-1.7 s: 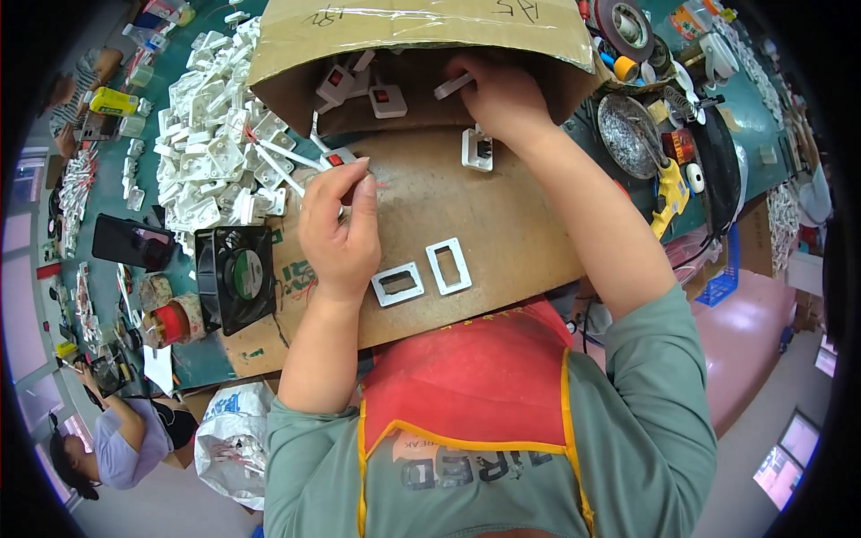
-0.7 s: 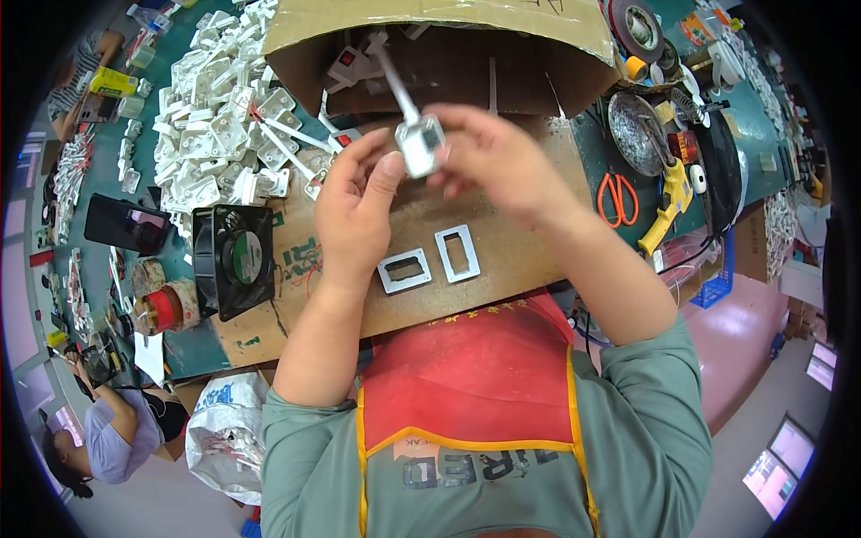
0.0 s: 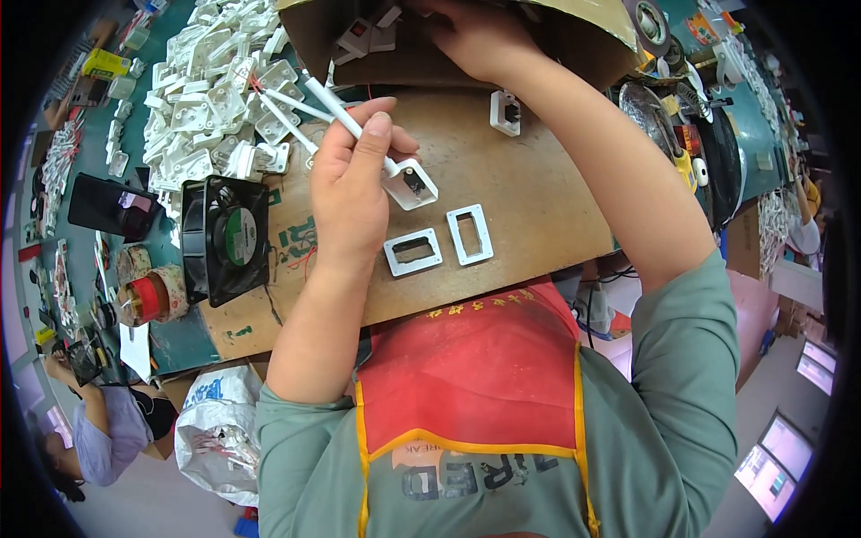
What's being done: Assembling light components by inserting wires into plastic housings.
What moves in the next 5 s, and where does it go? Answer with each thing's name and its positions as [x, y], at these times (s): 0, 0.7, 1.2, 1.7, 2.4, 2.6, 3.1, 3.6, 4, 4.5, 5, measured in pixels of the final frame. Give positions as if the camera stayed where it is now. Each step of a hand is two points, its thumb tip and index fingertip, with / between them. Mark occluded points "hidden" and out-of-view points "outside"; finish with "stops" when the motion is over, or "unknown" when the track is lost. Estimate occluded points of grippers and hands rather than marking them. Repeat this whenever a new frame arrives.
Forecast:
white switch housing with stem: [408, 183] [384, 188] [407, 185] [429, 192] [445, 213] [455, 221] [443, 221] [438, 225] [446, 221] [422, 250] [506, 252]
pair of red wires: hidden hidden hidden hidden [361, 65] [416, 149] [439, 192] [447, 201] [386, 209] [361, 276] hidden
small clear plastic bag: hidden hidden hidden hidden hidden hidden [514, 174] [514, 174] [500, 183] [570, 215] [600, 262]
left hand: [376, 119]/[389, 108] [393, 125]/[406, 113] [399, 127]/[411, 117] [412, 136]/[425, 126] [382, 132]/[402, 125] [394, 142]/[404, 134] [409, 145]/[415, 152] [399, 140]/[412, 152] [342, 146]/[364, 160] [295, 168]/[312, 196] [498, 285]/[491, 290]
right hand: [421, 27]/[411, 2] outside outside [453, 4]/outside [415, 129]/[415, 134] [431, 168]/[428, 171] [468, 234]/[465, 236] [506, 279]/[497, 286] [506, 217]/[509, 169] [571, 233]/[578, 208] [602, 269]/[594, 257]

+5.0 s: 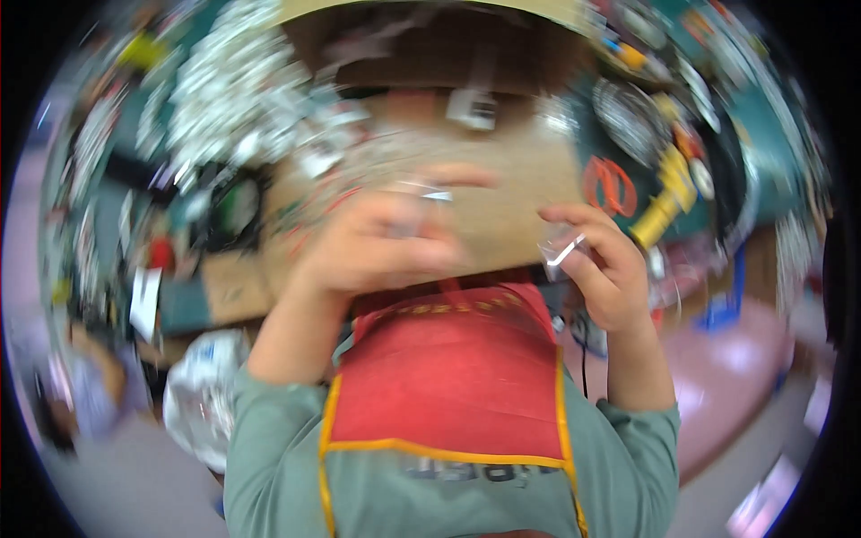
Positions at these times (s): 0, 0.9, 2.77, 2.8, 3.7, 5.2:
white switch housing with stem: [420, 208] [292, 253] [214, 460] [213, 463] [425, 214] [398, 190]
left hand: [438, 254]/[437, 262] [310, 282]/[311, 253] [208, 440]/[211, 442] [206, 441]/[209, 443] [454, 145]/[455, 157] [423, 128]/[431, 132]
right hand: [564, 257]/[556, 245] [297, 236]/[303, 230] [457, 228]/[437, 213] [457, 229]/[437, 215] [476, 212]/[455, 211] [443, 165]/[433, 176]

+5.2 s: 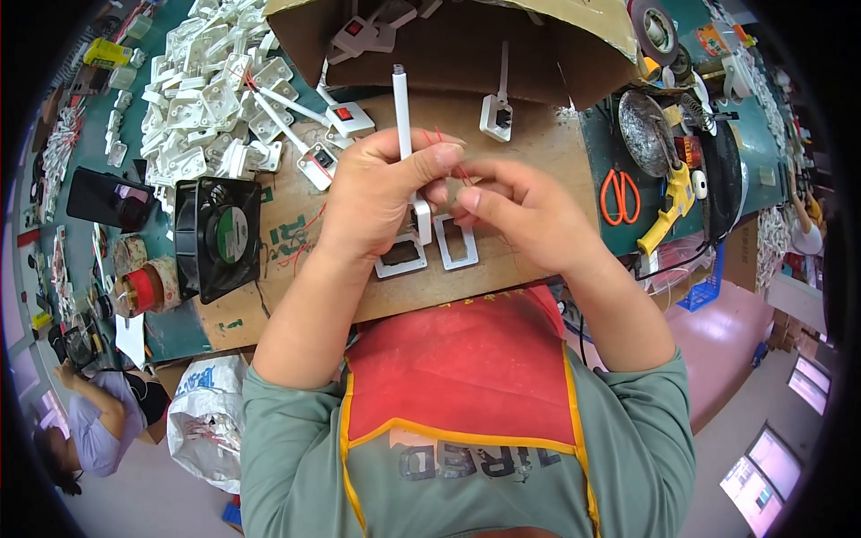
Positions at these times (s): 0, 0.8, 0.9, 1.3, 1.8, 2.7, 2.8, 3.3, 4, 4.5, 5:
white switch housing with stem: [420, 215] [447, 117] [462, 135] [473, 141] [473, 142] [483, 156] [485, 161] [489, 165] [486, 159] stops
pair of red wires: [451, 157] [537, 140] [554, 130] [559, 134] [557, 136] [566, 155] [567, 156] [544, 161] [558, 150] [548, 148] [531, 147]
left hand: [450, 146]/[453, 148] [436, 139]/[428, 136] [444, 156]/[438, 144] [451, 160]/[447, 145] [452, 162]/[448, 147] [456, 172]/[453, 157] [454, 174]/[453, 158] [465, 179]/[460, 162] stops
right hand: [469, 187]/[454, 196] [548, 157]/[547, 147] [564, 148]/[563, 139] [577, 151]/[575, 143] [576, 152]/[572, 145] [574, 161]/[572, 153] [576, 159]/[574, 151] [528, 169]/[528, 154] [555, 170]/[550, 143] [558, 159]/[557, 145] [537, 144]/[536, 132]

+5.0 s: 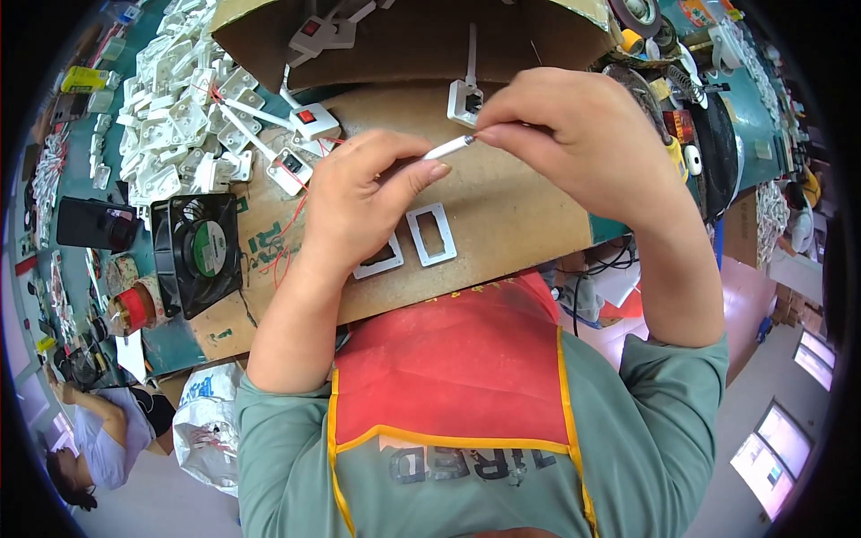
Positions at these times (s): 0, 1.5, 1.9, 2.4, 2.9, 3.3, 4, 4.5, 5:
white switch housing with stem: [445, 148] [372, 179] [352, 165] [325, 156] [273, 150] stops
white switch housing with stem: [465, 102] [465, 102] [465, 102] [465, 102] [465, 102] [462, 115] [382, 173] [395, 181] [397, 180]
pair of red wires: [476, 134] [382, 173] [362, 168] [347, 169] [285, 157] stops
left hand: [434, 167]/[423, 154] [316, 110]/[304, 112] [257, 108]/[266, 105] [161, 172]/[145, 153] [188, 168]/[168, 125] [402, 126]/[382, 99] [363, 107]/[374, 91] [389, 120]/[399, 101] [393, 116]/[400, 98]
right hand: [504, 128]/[504, 116] [411, 184]/[412, 176] [398, 181]/[399, 160] [349, 158]/[343, 147] [438, 76]/[449, 56] [458, 114]/[460, 87] [371, 3]/outside outside outside

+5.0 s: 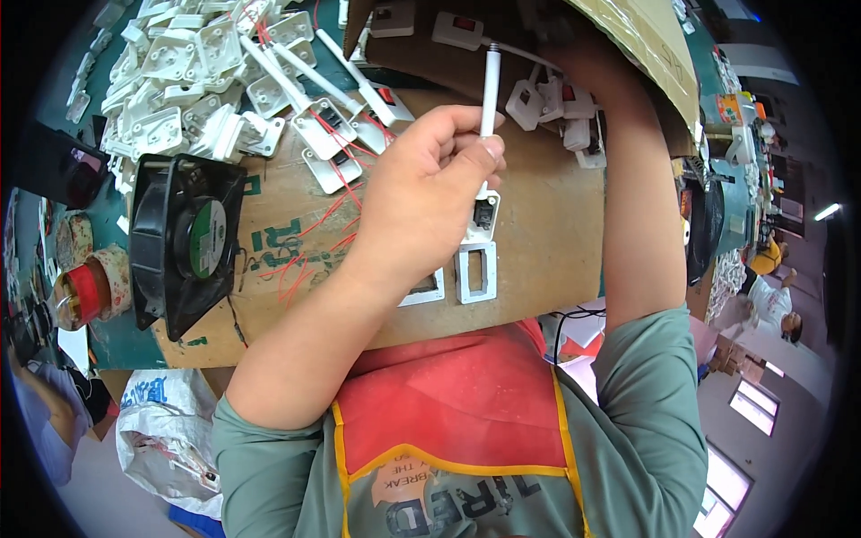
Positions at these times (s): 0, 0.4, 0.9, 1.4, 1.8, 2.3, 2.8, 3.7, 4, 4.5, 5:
white switch housing with stem: [480, 214] [479, 216] [490, 221] [514, 108] [512, 107] [597, 221] [487, 247] [471, 267] [468, 255] [470, 251] [467, 246]
pair of red wires: hidden hidden hidden hidden hidden hidden [563, 111] [537, 205] [529, 221] [538, 235] [530, 236]
left hand: [495, 143]/[494, 123] [497, 142]/[496, 122] [510, 154]/[510, 137] [516, 156]/[516, 146] [516, 162]/[517, 148] [566, 251]/[575, 227] [512, 162]/[519, 152] [543, 197]/[535, 189] [522, 192]/[506, 189] [498, 155]/[483, 157] [471, 133]/[460, 140]
right hand: [542, 26]/outside [568, 48]/[582, 29] outside outside outside outside [581, 129]/[569, 123] [550, 198]/[545, 196] [548, 243]/[533, 238] [577, 300]/[568, 300] [574, 314]/[569, 316]

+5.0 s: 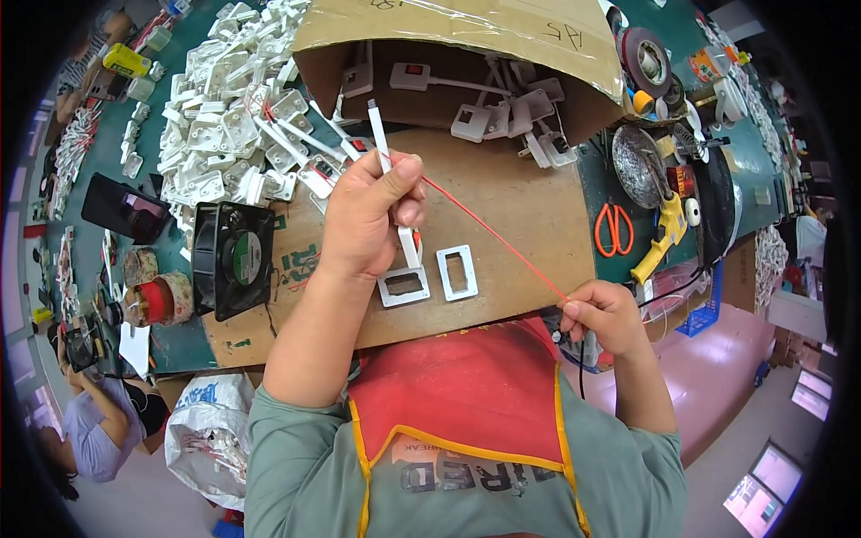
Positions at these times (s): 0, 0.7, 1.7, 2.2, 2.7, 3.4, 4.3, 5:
white switch housing with stem: [409, 243] [413, 256] [382, 223] [449, 193] [455, 194] [452, 194] [451, 195] [438, 209]
pair of red wires: [494, 235] [445, 216] [487, 224] [666, 47] [560, 74] [549, 78] [544, 70] [497, 98]
left hand: [410, 162]/[407, 169] [409, 179]/[401, 184] [364, 139]/[376, 150] [457, 206]/[464, 201] [466, 212]/[469, 203] [467, 211]/[467, 202] [468, 211]/[466, 198] [463, 203]/[464, 202]
right hand: [568, 307]/[565, 310] [468, 244]/[460, 220] [593, 292]/[591, 281] [554, 120]/[535, 95] [507, 131]/[496, 110] [480, 150]/[475, 126] [479, 144]/[474, 134] [465, 143]/[462, 144]

